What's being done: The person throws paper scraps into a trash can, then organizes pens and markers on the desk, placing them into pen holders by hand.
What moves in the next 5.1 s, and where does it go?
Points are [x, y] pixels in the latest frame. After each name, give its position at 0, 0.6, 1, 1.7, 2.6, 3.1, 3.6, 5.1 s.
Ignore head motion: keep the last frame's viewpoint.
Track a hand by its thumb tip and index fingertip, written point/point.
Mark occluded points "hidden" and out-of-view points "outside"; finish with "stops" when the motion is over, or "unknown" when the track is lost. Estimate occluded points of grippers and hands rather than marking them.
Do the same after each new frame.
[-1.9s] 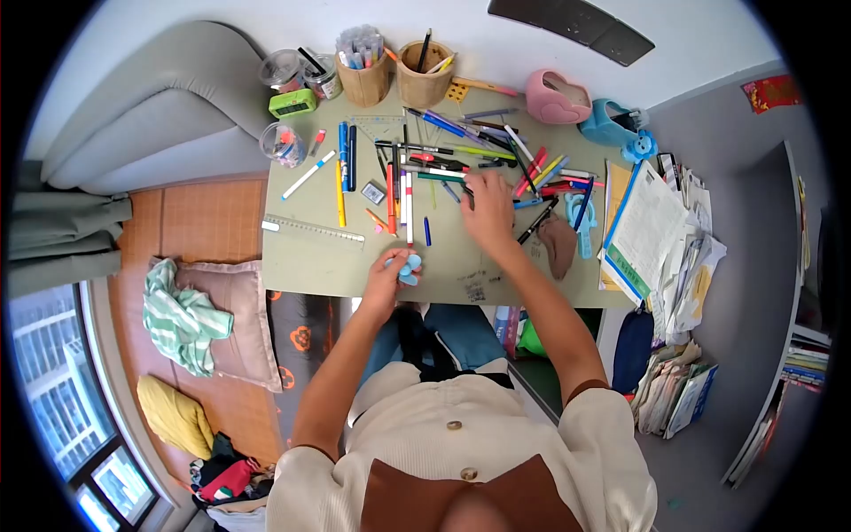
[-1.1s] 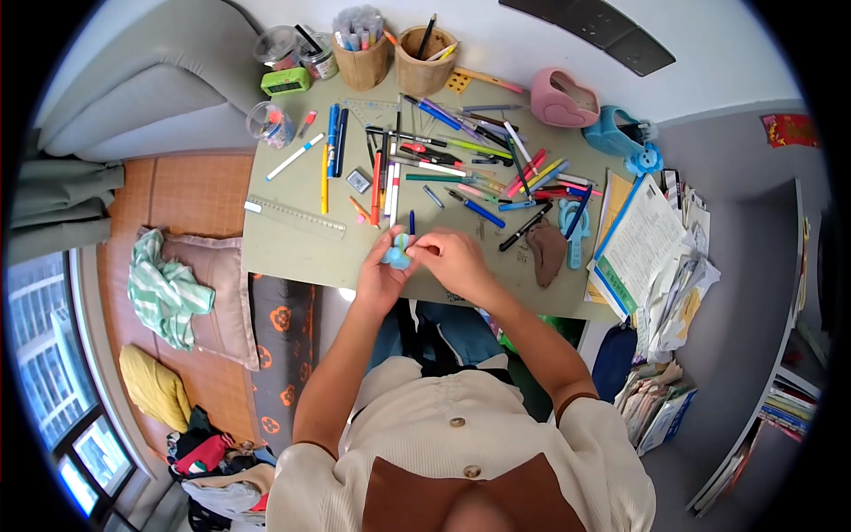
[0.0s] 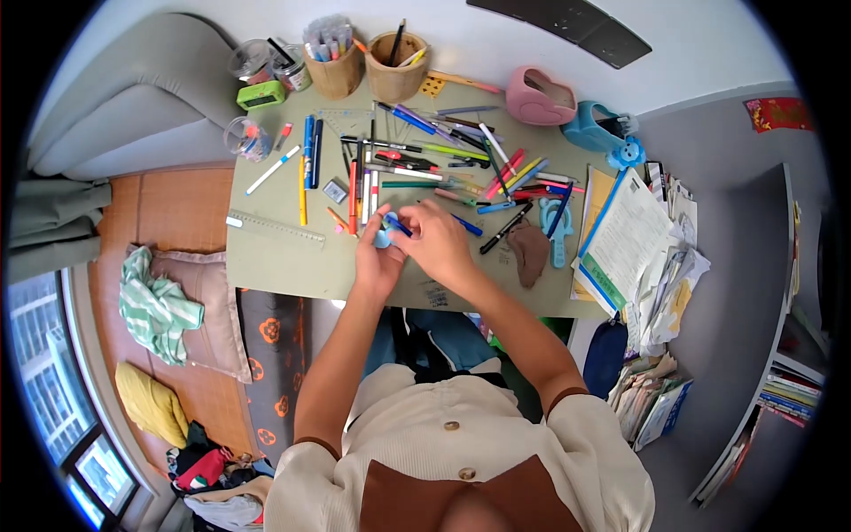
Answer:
light blue paper scraps: [384, 235] [395, 236] [393, 242] [383, 214] [398, 200] [393, 196] [396, 201] [283, 531]
dark blue pen cap: [399, 226] [423, 206] [401, 202] [386, 217] [402, 198] [393, 186] [396, 192] outside
yellow patterned paper piece: [432, 86] [432, 86] [432, 86] [432, 86] [445, 102] [396, 167] [401, 172] outside
left hand: [378, 217]/[388, 207] [387, 215]/[398, 212] [381, 222]/[390, 215] [370, 197]/[382, 191] [385, 177]/[396, 174] [372, 172]/[387, 157] [377, 176]/[388, 165] outside
right hand: [399, 227]/[408, 221] [445, 181]/[446, 174] [410, 213]/[415, 206] [422, 166]/[419, 147] [456, 101]/[450, 93] [438, 99]/[450, 103] [416, 124]/[418, 125] outside

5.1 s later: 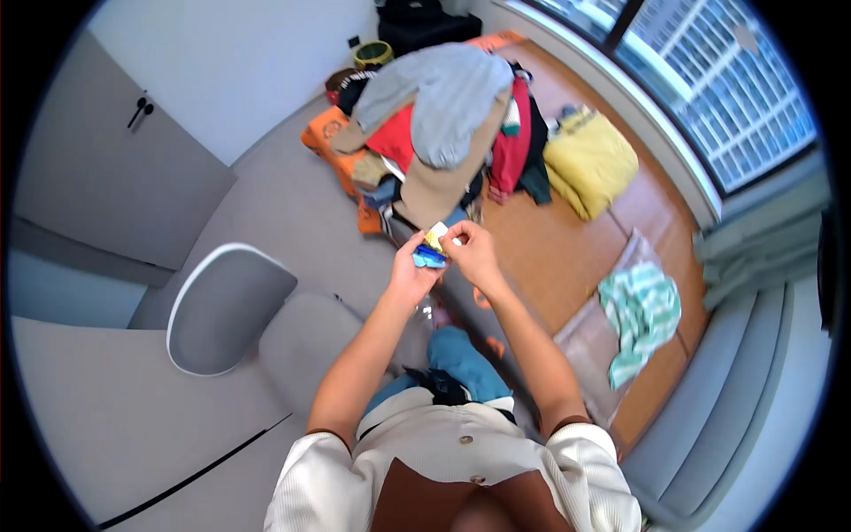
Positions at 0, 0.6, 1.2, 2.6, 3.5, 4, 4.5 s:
light blue paper scraps: [425, 261] [294, 123] [262, 64] hidden hidden hidden hidden
dark blue pen cap: [429, 253] [295, 118] [264, 61] hidden hidden hidden hidden
yellow patterned paper piece: [435, 235] [290, 101] [262, 47] hidden hidden hidden hidden
left hand: [419, 232]/[431, 227] [285, 109]/[293, 107] [259, 55]/[265, 56] [353, 21]/[356, 29] [343, 27]/[344, 30] [322, 121]/[316, 128] [394, 267]/[382, 271]
right hand: [443, 240]/[448, 242] [298, 104]/[301, 105] [267, 49]/[270, 50] [371, 28]/[370, 31] [340, 26]/[345, 27] [288, 127]/[298, 128] [348, 297]/[363, 302]

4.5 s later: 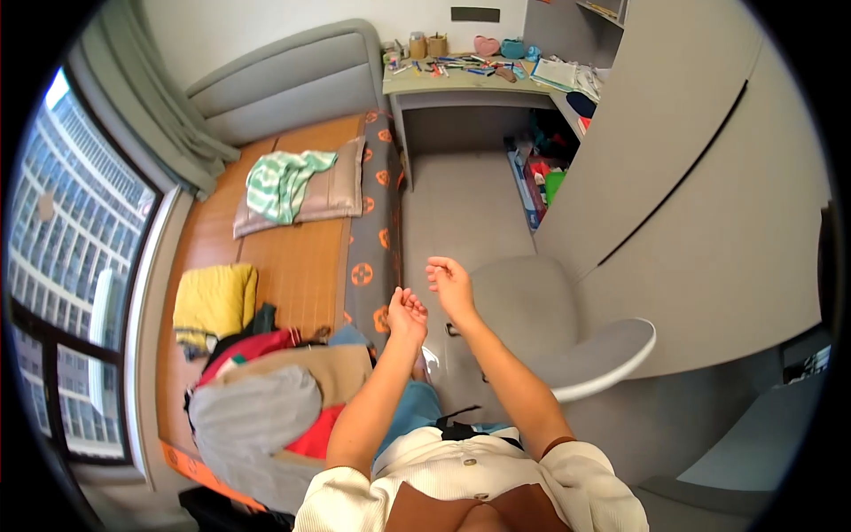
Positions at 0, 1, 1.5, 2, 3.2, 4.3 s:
blue pen with silver tip: hidden [472, 70] [472, 70] [473, 61] [443, 32] hidden
blue pen with grey grip: hidden [445, 58] [445, 58] [445, 58] [436, 33] hidden
left hand: [395, 286]/[406, 290] [439, 82]/[436, 85] [460, 71]/[463, 73] [463, 69]/[464, 70] [436, 34]/[432, 36] [434, 31]/[430, 26]
right hand: [436, 268]/[428, 260] [467, 80]/[465, 78] [476, 69]/[477, 68] [475, 63]/[474, 61] [443, 33]/[446, 31] [437, 30]/[435, 30]

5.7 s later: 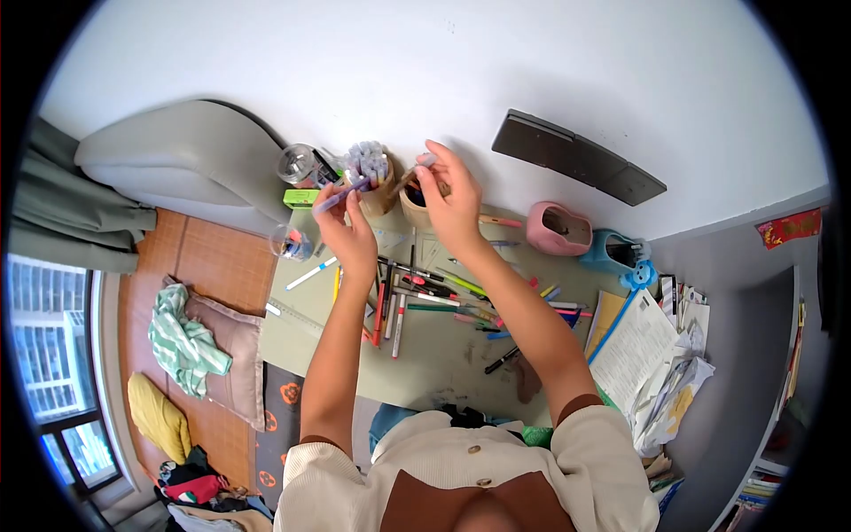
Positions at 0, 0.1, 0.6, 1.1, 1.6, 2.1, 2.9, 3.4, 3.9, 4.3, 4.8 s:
purple pen: [340, 194] [342, 184] [365, 169] [363, 181] hidden hidden hidden hidden hidden hidden hidden
grey-capped pen: [412, 173] [396, 155] [367, 158] hidden hidden hidden hidden hidden hidden hidden hidden
peach and pink pen: [497, 219] [497, 219] [497, 219] [497, 219] [497, 219] [497, 219] [478, 180] hidden hidden hidden hidden
slim grey-blue pen: [501, 243] [501, 243] [501, 243] [501, 243] [501, 243] [501, 243] [417, 204] [418, 194] hidden hidden hidden
lime green pen: [461, 282] [461, 282] [461, 282] [461, 282] [461, 282] [461, 282] [461, 282] [461, 282] [461, 282] [461, 245] [430, 185]
black and white pen: hidden hidden hidden hidden hidden [480, 265] [480, 265] [480, 265] [464, 265] [500, 226] [457, 172]
left hand: [354, 195]/[336, 185] [358, 187]/[330, 168] [363, 181]/[349, 148] [369, 187]/[360, 163] [359, 196]/[360, 170] [465, 255]/[471, 244] [395, 212]/[384, 201] [424, 214]/[426, 204] [446, 280]/[447, 274] [437, 257]/[433, 249] [433, 183]/[426, 176]
right hand: [417, 172]/[426, 144] [398, 163]/[404, 137] [377, 172]/[373, 149] [373, 183]/[364, 157] [381, 203]/[368, 184] [496, 232]/[492, 215] [463, 192]/[471, 187] [466, 219]/[470, 209] [466, 267]/[468, 263] [489, 229]/[496, 219] [448, 183]/[457, 170]

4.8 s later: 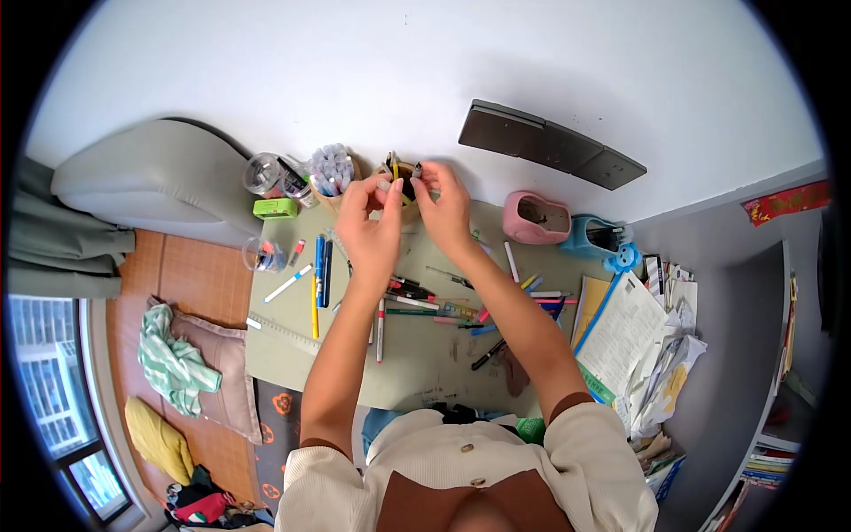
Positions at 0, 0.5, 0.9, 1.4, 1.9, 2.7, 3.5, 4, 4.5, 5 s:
white pen: [512, 262] [512, 262] [507, 260] [502, 258] [498, 257] [403, 194] hidden hidden hidden hidden
clear pen with black grip: [451, 277] [451, 277] [451, 277] [451, 277] [459, 258] [400, 235] [422, 179] hidden hidden hidden
thick lavender pen: [474, 248] [474, 248] [474, 248] [474, 248] [474, 248] [474, 248] [462, 237] [458, 233] [452, 248] [433, 249]
left hand: [398, 184]/[390, 177] [400, 201]/[376, 183] [397, 172]/[392, 165] [426, 246]/[427, 241] [446, 272]/[443, 263] [396, 241]/[404, 229] [389, 235]/[384, 223] [407, 258]/[406, 251] [440, 249]/[441, 238] [428, 254]/[428, 245]
right hand: [416, 181]/[424, 167] [409, 189]/[413, 170] [410, 177]/[411, 169] [477, 245]/[481, 236] [489, 254]/[497, 224] [411, 208]/[410, 195] [425, 184]/[431, 166] [467, 232]/[469, 220] [455, 248]/[445, 246] [448, 258]/[439, 252]

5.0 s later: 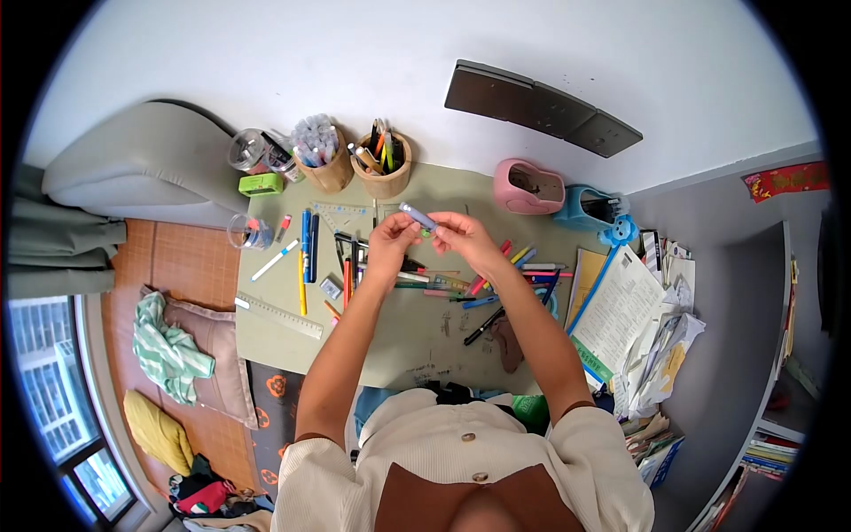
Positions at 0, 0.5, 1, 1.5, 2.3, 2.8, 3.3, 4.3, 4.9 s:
thick lavender pen: [420, 217] [418, 158] [384, 156] hidden hidden hidden hidden hidden hidden
dark green pencil: hidden hidden hidden [472, 245] [499, 238] [407, 145] [392, 144] hidden hidden
pink pen: hidden hidden hidden [435, 276] [469, 244] [360, 156] [372, 154] hidden [362, 157]
left hand: [416, 224]/[416, 215] [388, 197]/[382, 186] [372, 166]/[366, 144] [384, 193]/[389, 176] [457, 263]/[448, 258] [364, 159]/[353, 147] [375, 157]/[367, 143] [367, 156]/[367, 136] [346, 248]/[341, 248]
right hand: [436, 228]/[427, 221] [432, 162]/[440, 142] [397, 164]/[391, 152] [472, 249]/[473, 241] [491, 234]/[491, 224] [395, 157]/[403, 151] [393, 152]/[401, 151] [399, 144]/[407, 135] [372, 242]/[372, 238]

